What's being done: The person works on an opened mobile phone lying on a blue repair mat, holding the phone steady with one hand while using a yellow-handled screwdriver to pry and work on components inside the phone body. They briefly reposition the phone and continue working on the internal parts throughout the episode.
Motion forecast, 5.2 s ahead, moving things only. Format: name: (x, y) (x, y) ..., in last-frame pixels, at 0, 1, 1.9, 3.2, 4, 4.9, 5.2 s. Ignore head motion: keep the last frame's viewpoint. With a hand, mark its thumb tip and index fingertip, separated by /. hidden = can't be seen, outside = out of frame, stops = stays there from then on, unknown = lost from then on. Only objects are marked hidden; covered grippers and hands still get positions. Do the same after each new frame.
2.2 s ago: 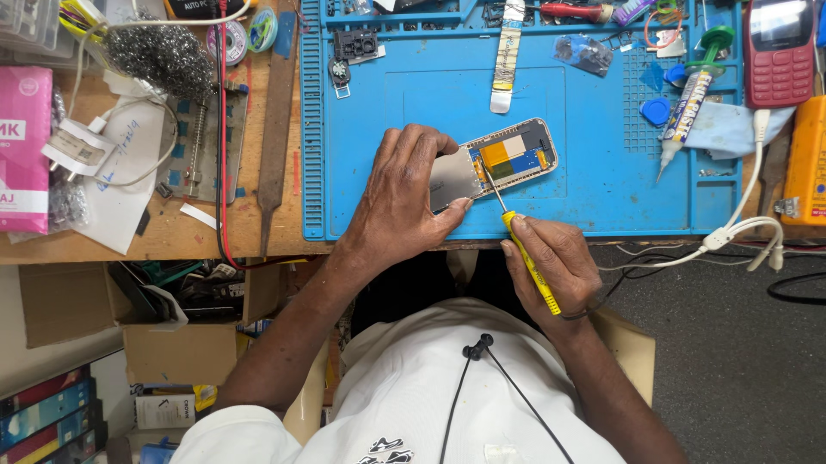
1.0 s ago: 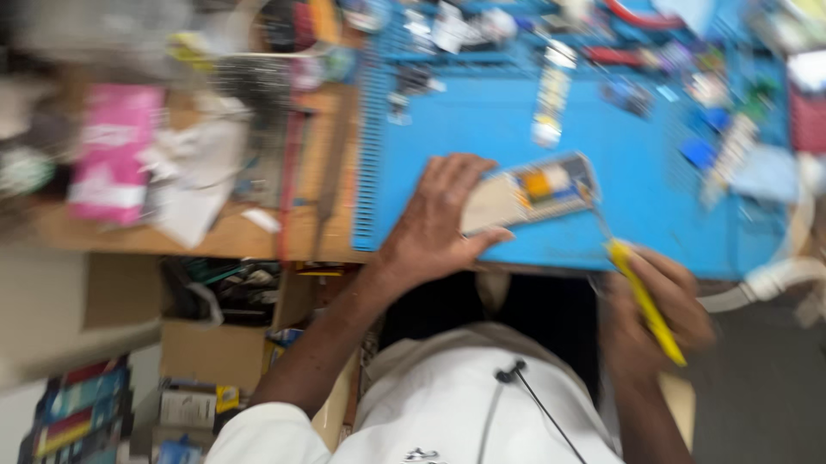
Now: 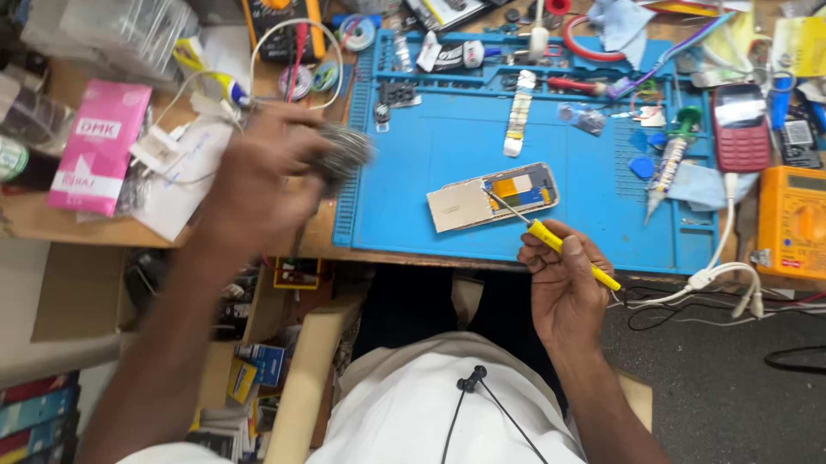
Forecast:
yellow-handled screwdriver-like tool: (559, 245) (430, 274) (493, 232) (444, 260) (437, 264) (533, 218) (468, 240)
steel wool ball: (336, 152) (385, 190) (388, 199) (396, 197) stops
left hand: (317, 178)/(328, 147) (372, 196)/(372, 167) (377, 221)/(368, 184) (379, 212)/(369, 189) (376, 204)/(369, 188) (389, 202)/(378, 192) (385, 197)/(373, 190)
right hand: (570, 241)/(550, 223) (415, 259)/(405, 238) (482, 234)/(475, 213) (441, 264)/(427, 254) (447, 276)/(419, 257) (541, 210)/(524, 202) (456, 232)/(452, 218)

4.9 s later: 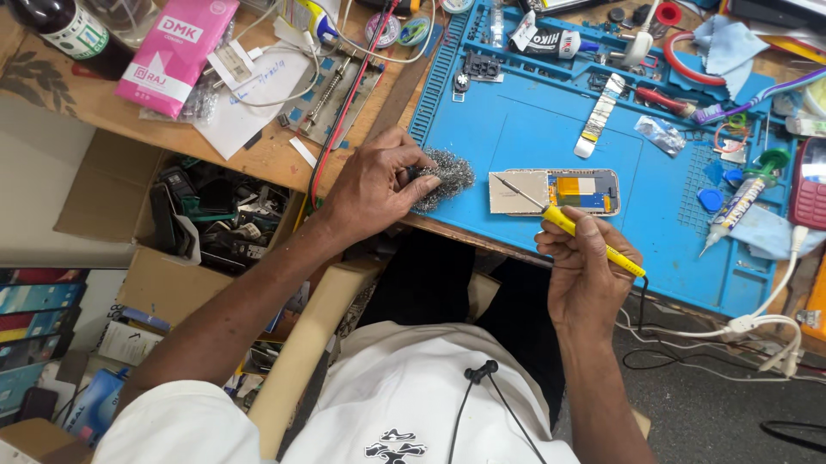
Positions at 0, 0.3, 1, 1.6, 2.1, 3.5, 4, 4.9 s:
yellow-handled screwdriver-like tool: (580, 233) (510, 240) (487, 252) (549, 258) (492, 257) (565, 244) (497, 250) (601, 306)
steel wool ball: (440, 178) (437, 178) (439, 178) (446, 186) (441, 179) (447, 188) (443, 188) (379, 88)
left hand: (438, 182)/(428, 170) (433, 177)/(422, 168) (433, 174)/(420, 170) (430, 212)/(443, 170) (431, 181)/(429, 169) (434, 195)/(436, 175) (428, 188)/(432, 171) (519, 227)/(527, 173)
right hand: (591, 227)/(574, 215) (499, 229)/(499, 213) (473, 244)/(472, 221) (535, 249)/(538, 233) (480, 249)/(476, 232) (540, 226)/(544, 213) (492, 241)/(500, 232) (585, 284)/(603, 274)

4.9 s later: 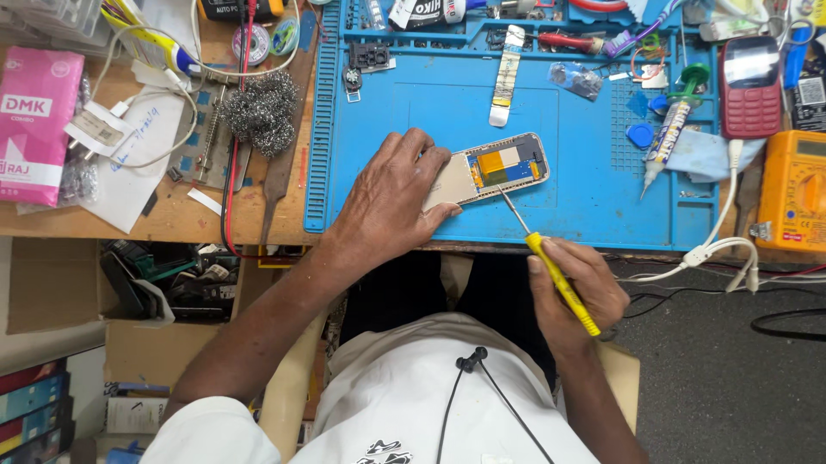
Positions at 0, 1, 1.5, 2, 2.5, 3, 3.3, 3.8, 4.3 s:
yellow-handled screwdriver-like tool: (555, 273) (523, 258) stops
right hand: (536, 253)/(549, 241) (507, 240)/(516, 226) stops

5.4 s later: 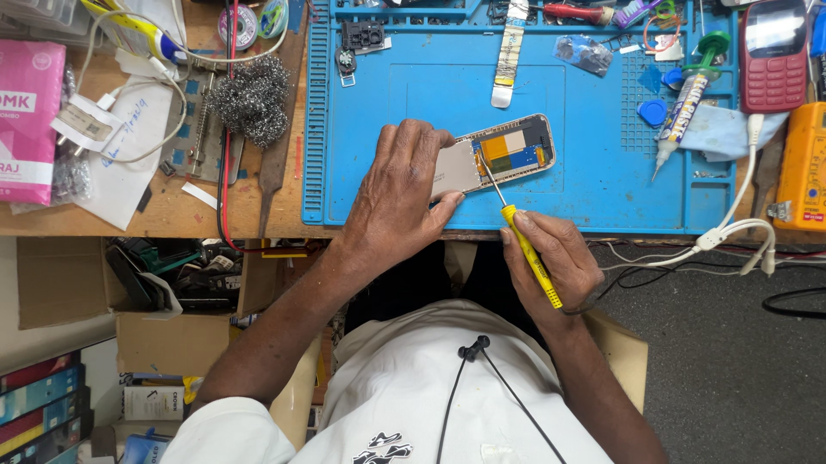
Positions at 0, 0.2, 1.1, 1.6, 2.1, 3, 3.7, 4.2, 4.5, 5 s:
yellow-handled screwdriver-like tool: (527, 247) (525, 245) (524, 241) (525, 241) (526, 242) (554, 238) (540, 233) (547, 239) (545, 240) (538, 247)
left hand: (456, 197)/(447, 140) (456, 195)/(444, 139) (457, 197)/(443, 140) (457, 197)/(442, 139) (457, 198)/(442, 139) (467, 199)/(469, 136) (470, 194)/(472, 165) (466, 200)/(461, 137) (466, 199)/(470, 156) (457, 203)/(470, 163)

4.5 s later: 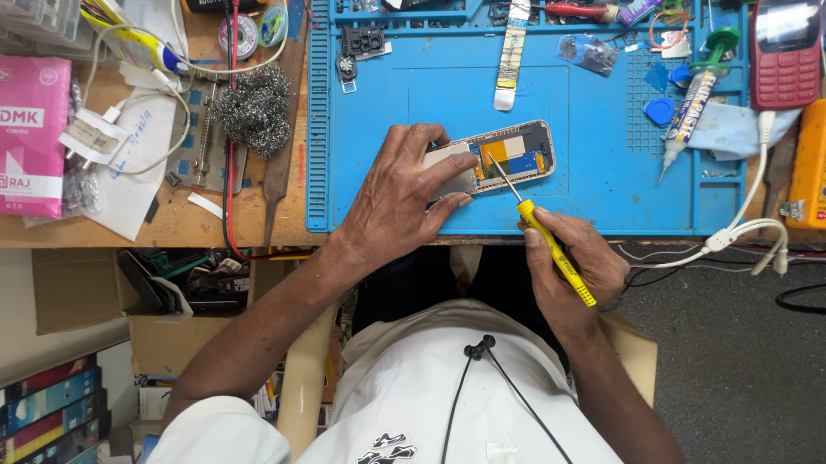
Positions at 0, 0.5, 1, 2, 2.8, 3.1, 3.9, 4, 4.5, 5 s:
yellow-handled screwdriver-like tool: (550, 245) (542, 252) (541, 251) (544, 256) (535, 249) stops
left hand: (469, 204)/(472, 161) (460, 208)/(472, 168) (461, 204)/(472, 169) (462, 204)/(472, 169) (461, 204)/(456, 143) (462, 202)/(455, 142) unknown
right hand: (531, 227)/(539, 210) (527, 233)/(533, 218) (524, 233)/(531, 218) (529, 236)/(534, 224) (518, 232)/(523, 219) stops

